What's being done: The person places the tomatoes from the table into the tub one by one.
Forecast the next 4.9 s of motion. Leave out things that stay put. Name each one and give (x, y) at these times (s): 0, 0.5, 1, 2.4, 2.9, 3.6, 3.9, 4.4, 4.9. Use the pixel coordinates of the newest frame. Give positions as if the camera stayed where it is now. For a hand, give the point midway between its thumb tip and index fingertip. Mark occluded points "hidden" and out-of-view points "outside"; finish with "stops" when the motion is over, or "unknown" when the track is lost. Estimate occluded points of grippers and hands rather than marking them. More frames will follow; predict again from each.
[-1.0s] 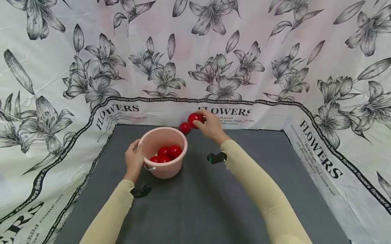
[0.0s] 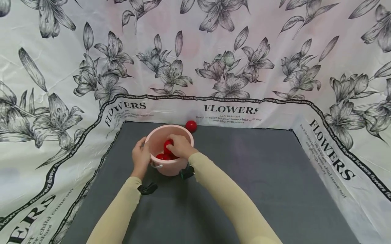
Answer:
right hand: (170, 143) (171, 146) (170, 146) (197, 127) (201, 128) (197, 129) (193, 130) (190, 131) (190, 135)

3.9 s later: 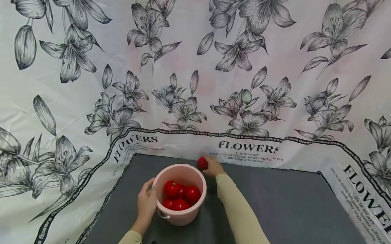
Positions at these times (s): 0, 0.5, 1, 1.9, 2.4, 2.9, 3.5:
red tomato: (203, 163) (202, 163) (202, 167) (200, 156) (178, 179) (178, 186) (181, 186)
right hand: (205, 164) (202, 165) (202, 170) (205, 150) (177, 175) (178, 185) (181, 184)

